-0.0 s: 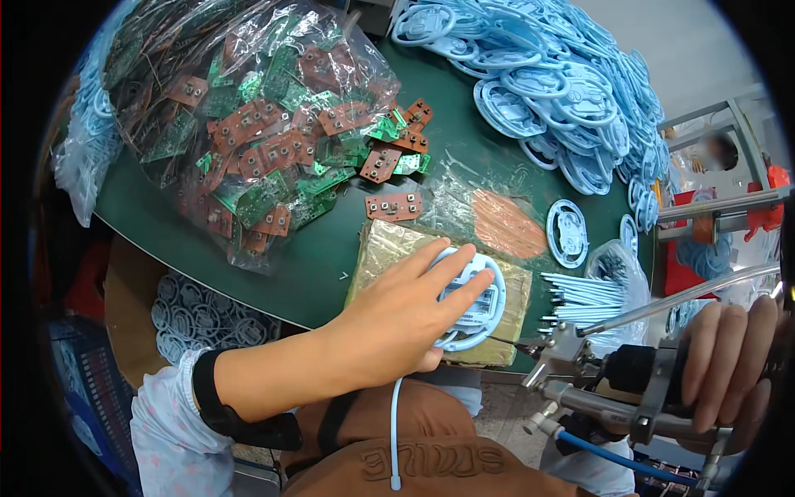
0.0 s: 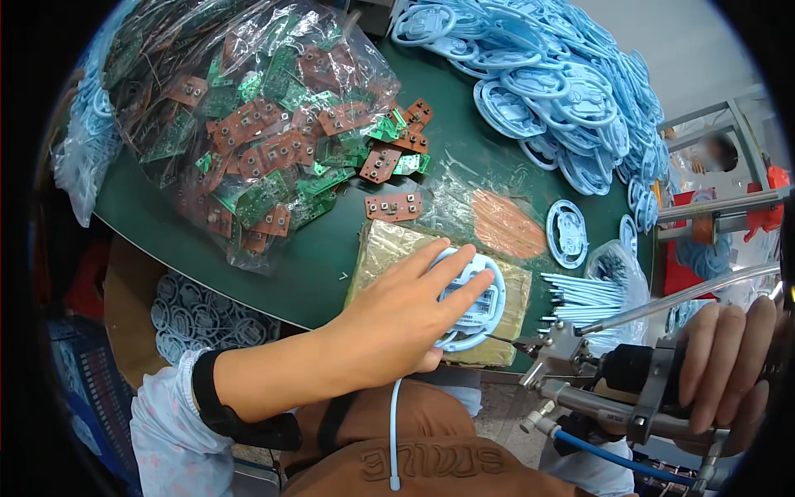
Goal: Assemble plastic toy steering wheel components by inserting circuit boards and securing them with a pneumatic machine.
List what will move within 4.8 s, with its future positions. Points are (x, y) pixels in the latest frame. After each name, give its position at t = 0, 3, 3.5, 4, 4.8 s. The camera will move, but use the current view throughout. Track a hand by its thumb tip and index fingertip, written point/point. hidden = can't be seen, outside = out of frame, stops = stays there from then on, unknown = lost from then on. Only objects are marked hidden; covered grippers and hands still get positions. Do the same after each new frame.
light blue toy steering wheel with stalk: (465, 299) (411, 294) (411, 292) (440, 304) (428, 305)
pneumatic screwdriver with blue hose: (631, 375) (638, 327) (601, 295) (625, 266) (567, 271)
left hand: (429, 348)/(489, 276) (417, 341)/(456, 314) (422, 339)/(461, 316) (415, 348)/(470, 304) (407, 331)/(427, 244)

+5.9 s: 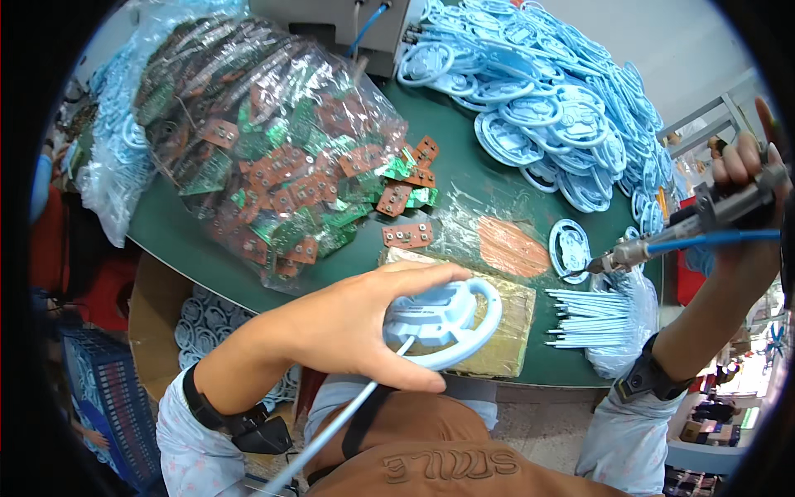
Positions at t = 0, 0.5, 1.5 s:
light blue toy steering wheel with stalk: (441, 321) (428, 392) hidden
pneumatic screwdriver with blue hose: (702, 221) (728, 159) (728, 159)
left hand: (427, 390)/(462, 274) (425, 458)/(482, 347) (390, 235)/(388, 230)

